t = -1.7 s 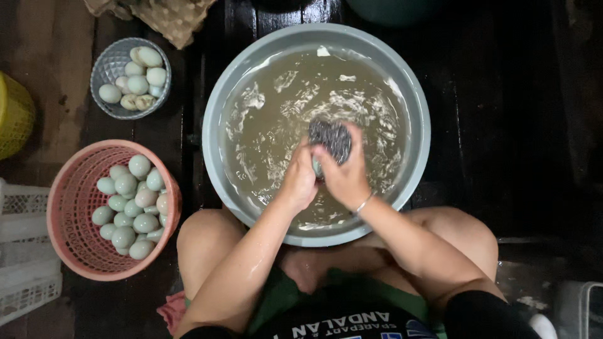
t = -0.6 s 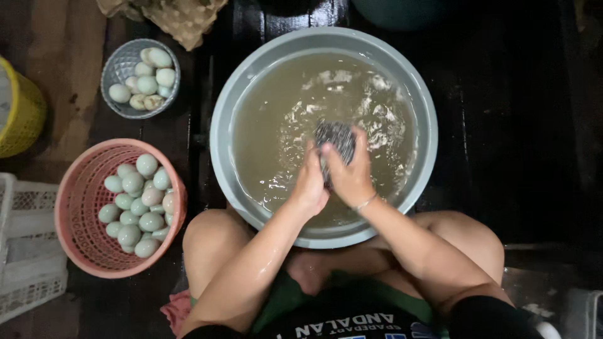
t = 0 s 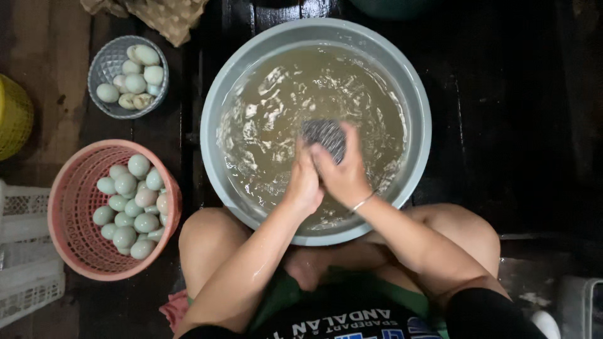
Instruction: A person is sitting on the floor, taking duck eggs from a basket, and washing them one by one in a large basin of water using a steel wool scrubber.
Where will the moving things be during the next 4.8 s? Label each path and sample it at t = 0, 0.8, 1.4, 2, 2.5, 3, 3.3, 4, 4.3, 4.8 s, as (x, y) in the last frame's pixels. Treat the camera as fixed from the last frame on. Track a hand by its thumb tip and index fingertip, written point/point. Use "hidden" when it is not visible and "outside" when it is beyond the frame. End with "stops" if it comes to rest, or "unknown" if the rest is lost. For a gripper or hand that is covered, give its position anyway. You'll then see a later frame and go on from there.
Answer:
steel wool scrubber: (324, 138) (335, 124) (334, 128) (332, 128) (345, 124) (323, 137) (323, 137) (333, 123) (348, 140) (343, 121)
pale green duck egg: hidden (327, 168) (325, 161) (321, 161) (310, 149) (313, 158) (314, 163) (322, 163) (319, 154) (327, 160)
left hand: (307, 147)/(317, 151) (321, 140)/(328, 147) (313, 141)/(315, 142) (315, 139)/(313, 137) (297, 133)/(313, 129) (312, 147)/(317, 153) (309, 151)/(313, 157) (305, 142)/(323, 143) (300, 134)/(322, 144) (311, 143)/(321, 146)
right hand: (312, 148)/(334, 122) (336, 134)/(344, 112) (324, 134)/(338, 118) (322, 137)/(347, 116) (329, 135)/(351, 119) (314, 147)/(335, 122) (313, 146)/(333, 121) (326, 133)/(348, 110) (348, 153)/(352, 129) (333, 130)/(352, 115)

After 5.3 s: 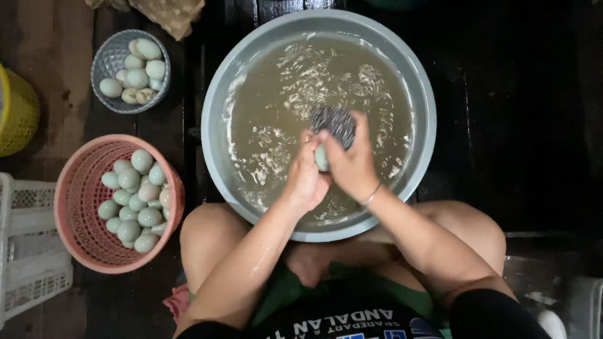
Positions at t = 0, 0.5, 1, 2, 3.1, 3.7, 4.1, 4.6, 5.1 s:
steel wool scrubber: (334, 124) (340, 111) (320, 139) (353, 152) (359, 175) (358, 168) (351, 167) (351, 168) (319, 190)
pale green duck egg: (322, 157) (333, 163) hidden hidden hidden (74, 192) (88, 198) (91, 204) (91, 204)
left hand: (316, 137)/(323, 134) (327, 142)/(329, 143) (305, 128)/(321, 129) (289, 133)/(296, 143) (104, 230)/(98, 225) (93, 193)/(74, 188) (103, 195)/(82, 193) (171, 144)/(166, 134) (310, 205)/(308, 185)
right hand: (321, 135)/(348, 112) (334, 129)/(350, 101) (315, 143)/(330, 123) (355, 167)/(356, 137) (358, 186)/(361, 159) (357, 180)/(360, 154) (352, 180)/(352, 159) (343, 178)/(358, 161) (310, 196)/(335, 186)

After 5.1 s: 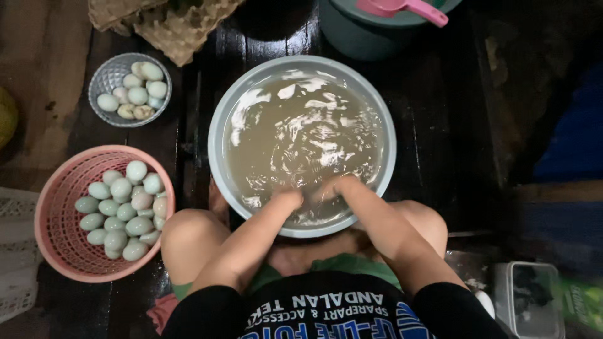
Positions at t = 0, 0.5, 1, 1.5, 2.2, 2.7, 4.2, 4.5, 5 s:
steel wool scrubber: (315, 195) (326, 154) (312, 165) (332, 145) (339, 159) (322, 164) (338, 149) (336, 152) (333, 161)
left hand: (305, 208)/(301, 191) (306, 188)/(295, 189) (300, 155)/(314, 158) (311, 159)/(320, 159) (301, 156)/(309, 160) (305, 161)/(316, 167) (316, 160)/(326, 165) (318, 161)/(326, 166) (308, 159)/(320, 162)
right hand: (309, 199)/(327, 192) (322, 167)/(327, 151) (314, 166)/(325, 147) (326, 151)/(339, 140) (328, 159)/(339, 152) (313, 163)/(326, 149) (331, 150)/(347, 148) (324, 156)/(341, 146) (328, 163)/(340, 152)

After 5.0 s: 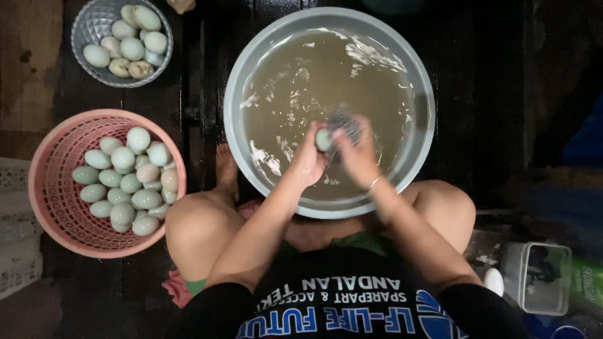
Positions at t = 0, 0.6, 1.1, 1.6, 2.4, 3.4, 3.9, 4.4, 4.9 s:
steel wool scrubber: (344, 127) (340, 125) (356, 123) (337, 117) (354, 121) (346, 121) (346, 114) (343, 131) (346, 118)
pale green duck egg: (324, 139) (324, 151) (317, 139) (321, 144) (323, 139) (330, 147) (329, 141) (327, 147) (332, 150)
right hand: (339, 129)/(352, 117) (328, 130)/(339, 121) (347, 128)/(362, 118) (323, 120)/(334, 111) (344, 125)/(358, 111) (334, 121)/(347, 115) (334, 125)/(349, 110) (329, 130)/(343, 122) (336, 123)/(350, 117)

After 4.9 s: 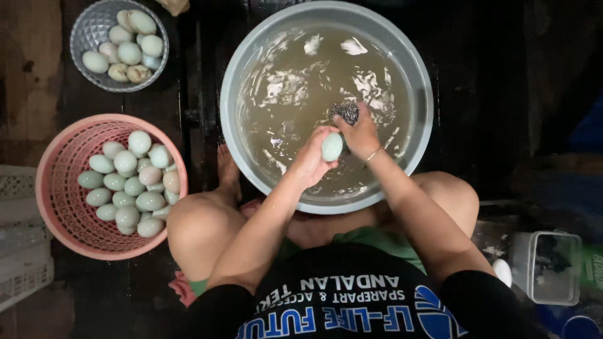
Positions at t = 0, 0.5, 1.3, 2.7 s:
steel wool scrubber: (345, 113) (342, 122) (352, 153) (351, 155)
pale green duck egg: (332, 146) (328, 149) (208, 64) hidden
left hand: (324, 127)/(335, 128) (322, 127)/(332, 132) (223, 80)/(214, 47) (284, 144)/(291, 132)
right hand: (335, 118)/(349, 112) (331, 122)/(338, 116) (346, 164)/(354, 140) (346, 167)/(351, 147)

